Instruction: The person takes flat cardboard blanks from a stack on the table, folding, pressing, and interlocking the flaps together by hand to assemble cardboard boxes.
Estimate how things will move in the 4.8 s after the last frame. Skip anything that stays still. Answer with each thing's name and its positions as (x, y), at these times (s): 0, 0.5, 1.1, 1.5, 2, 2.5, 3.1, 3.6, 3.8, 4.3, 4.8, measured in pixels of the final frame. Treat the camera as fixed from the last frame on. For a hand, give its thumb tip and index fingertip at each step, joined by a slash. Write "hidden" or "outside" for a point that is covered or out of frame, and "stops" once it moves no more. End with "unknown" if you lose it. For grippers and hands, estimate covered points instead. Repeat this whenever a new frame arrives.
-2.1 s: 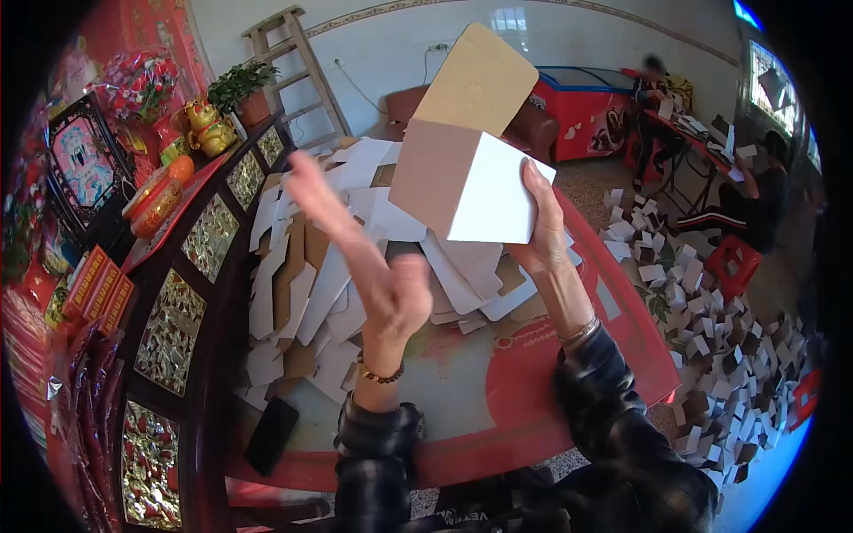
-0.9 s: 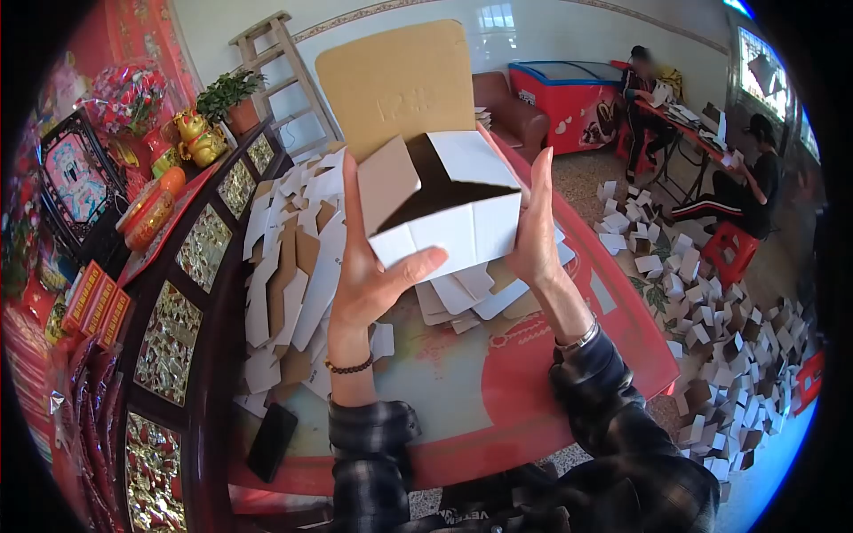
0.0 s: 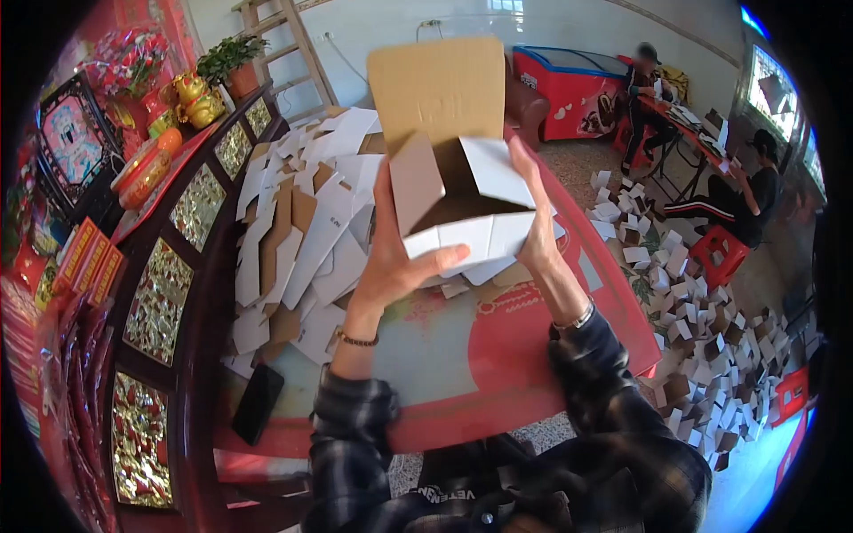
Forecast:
white and brown cardboard box: (457, 187) (470, 349) (462, 346) (467, 343) (466, 352) (468, 354) (479, 344) (482, 349) (474, 341) (472, 356) (476, 357)
left hand: (466, 251)/(394, 155) (476, 405)/(434, 331) (466, 374)/(460, 334) (459, 367)/(459, 340) (401, 368)/(387, 334) (417, 390)/(355, 366) (485, 399)/(434, 330) (485, 393)/(457, 338) (471, 388)/(444, 334) (454, 364)/(413, 312) (444, 354)/(408, 322)
right hand: (518, 170)/(499, 145) (501, 327)/(489, 312) (467, 363)/(492, 327) (469, 349)/(490, 330) (529, 336)/(516, 340) (576, 350)/(555, 347) (486, 394)/(492, 343) (487, 398)/(492, 347) (478, 403)/(488, 346) (452, 421)/(462, 388) (457, 415)/(464, 404)

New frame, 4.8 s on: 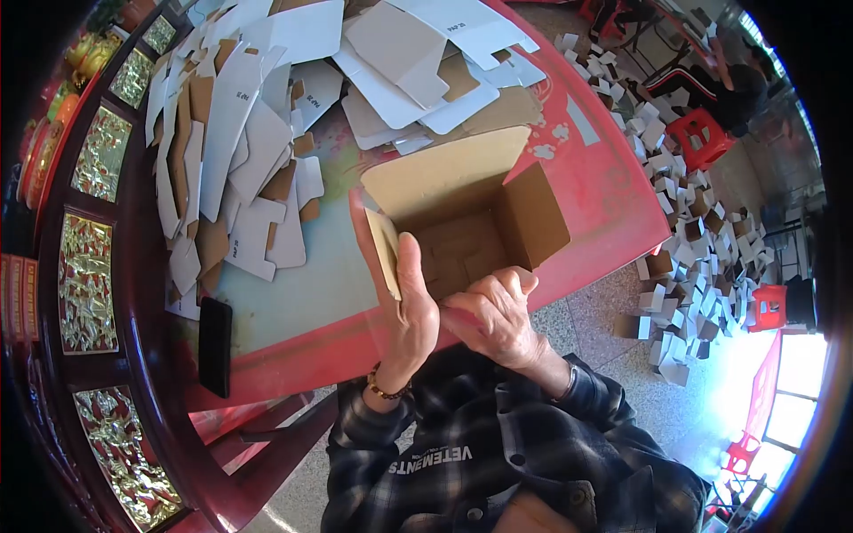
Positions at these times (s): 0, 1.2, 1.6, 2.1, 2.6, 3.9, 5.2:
white and brown cardboard box: (457, 233) (464, 222) (465, 228) (461, 230) (469, 223) (473, 195) (491, 211)
left hand: (412, 236)/(351, 197) (433, 162)/(440, 148) (443, 168)/(441, 146) (384, 254)/(337, 212) (430, 241)/(340, 206) (453, 284)/(424, 179) (441, 293)/(437, 209)
right hand: (442, 314)/(450, 301) (535, 223)/(520, 221) (538, 222)/(521, 217) (533, 224)/(517, 225) (520, 243)/(514, 214) (521, 276)/(589, 250) (422, 257)/(442, 271)

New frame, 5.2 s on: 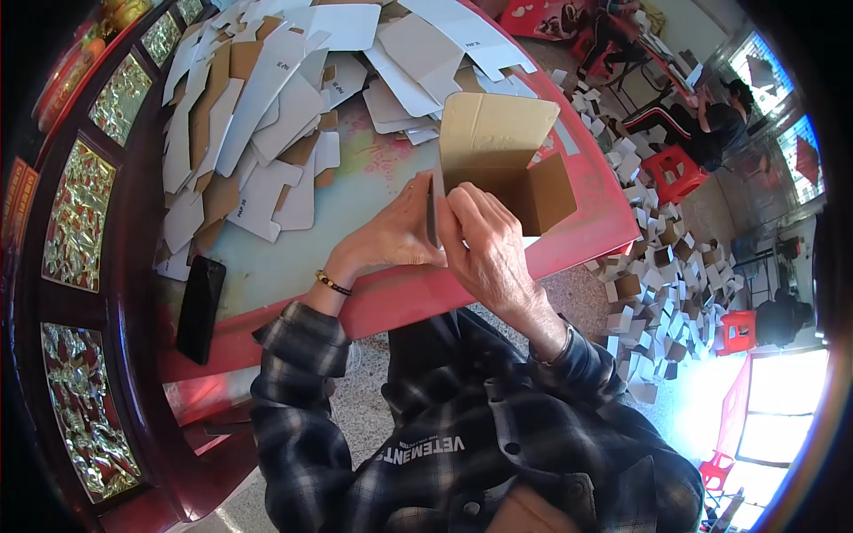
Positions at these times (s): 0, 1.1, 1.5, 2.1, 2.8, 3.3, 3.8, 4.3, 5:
white and brown cardboard box: (496, 180) (491, 191) (492, 188) (491, 188) (489, 185) (490, 187) (496, 177) (494, 174) (466, 152)
left hand: (442, 259)/(444, 186) (453, 260)/(445, 177) (436, 262)/(426, 173) (435, 264)/(427, 183) (434, 260)/(427, 185) (434, 265)/(428, 183) (420, 243)/(423, 175) (430, 185)/(440, 171) (380, 191)/(417, 157)
right hand: (443, 204)/(459, 216) (461, 262)/(474, 240) (462, 259)/(473, 241) (456, 256)/(471, 239) (458, 255)/(472, 240) (457, 255)/(471, 239) (467, 247)/(484, 230) (475, 241)/(508, 218) (437, 266)/(555, 176)

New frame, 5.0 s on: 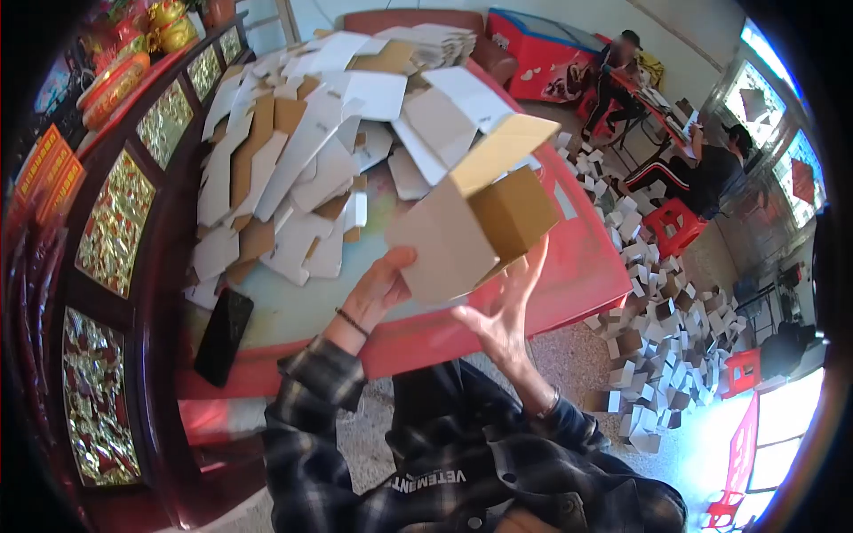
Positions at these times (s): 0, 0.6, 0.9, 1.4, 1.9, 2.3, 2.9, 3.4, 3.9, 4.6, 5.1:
white and brown cardboard box: (477, 220) (509, 230) (502, 237) (488, 237) (488, 229) (472, 228) (471, 246) (470, 250) (471, 252) (470, 266) (466, 269)
left hand: (407, 250)/(436, 222) (464, 267)/(442, 206) (465, 284)/(436, 207) (464, 311)/(445, 217) (480, 298)/(446, 205) (455, 288)/(435, 205) (447, 305)/(446, 245) (445, 311)/(441, 245) (447, 311)/(448, 256) (436, 265)/(416, 241) (447, 318)/(418, 254)
right hand: (451, 313)/(549, 239) (473, 291)/(580, 243) (471, 293)/(572, 246) (456, 297)/(553, 251) (463, 295)/(553, 251) (462, 293)/(548, 245) (480, 307)/(494, 239) (481, 310)/(501, 242) (483, 311)/(502, 243) (484, 321)/(498, 250) (487, 324)/(500, 249)

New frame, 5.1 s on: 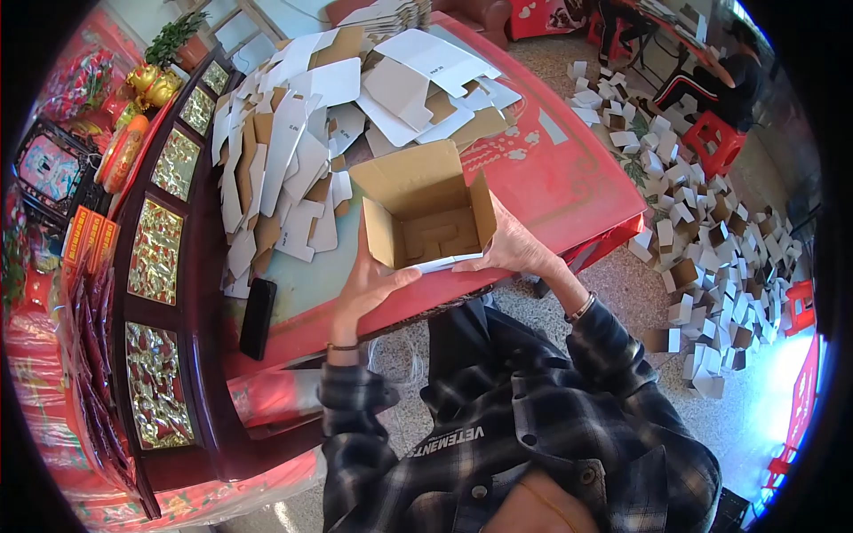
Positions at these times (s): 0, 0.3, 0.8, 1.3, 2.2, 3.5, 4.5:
left hand: (415, 265)/(383, 212) (428, 282)/(417, 240) (432, 270)/(422, 232) (390, 223)/(373, 199) (398, 226)/(383, 209) (435, 151)/(417, 111) (368, 226)/(367, 203)
right hand: (458, 266)/(460, 190) (454, 271)/(458, 186) (455, 266)/(462, 182) (471, 183)/(477, 153) (469, 188)/(467, 163) (468, 187)/(467, 162) (468, 200)/(463, 170)

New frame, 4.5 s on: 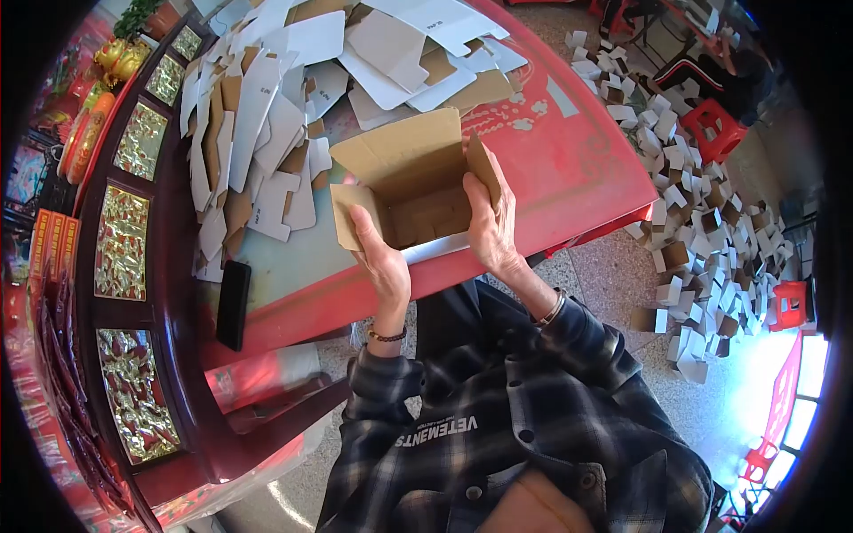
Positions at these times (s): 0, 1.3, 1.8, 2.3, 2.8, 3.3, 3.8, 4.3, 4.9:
white and brown cardboard box: (417, 193) (416, 192) (416, 196) (410, 198) (402, 202) (405, 199) (402, 200) (414, 196) (425, 170)
left hand: (351, 208)/(349, 177) (340, 246)/(310, 231) (343, 246)/(329, 225) (335, 245)/(355, 275) (348, 241)/(367, 271) (346, 239)/(363, 264) (346, 240)/(361, 271) (336, 241)/(337, 252) (341, 244)/(338, 256)
right hand: (471, 178)/(467, 142) (476, 258)/(506, 149) (446, 258)/(457, 158) (481, 199)/(512, 217) (457, 193)/(479, 215) (462, 194)/(480, 219) (472, 195)/(481, 239) (478, 200)/(476, 220) (492, 195)/(481, 229)

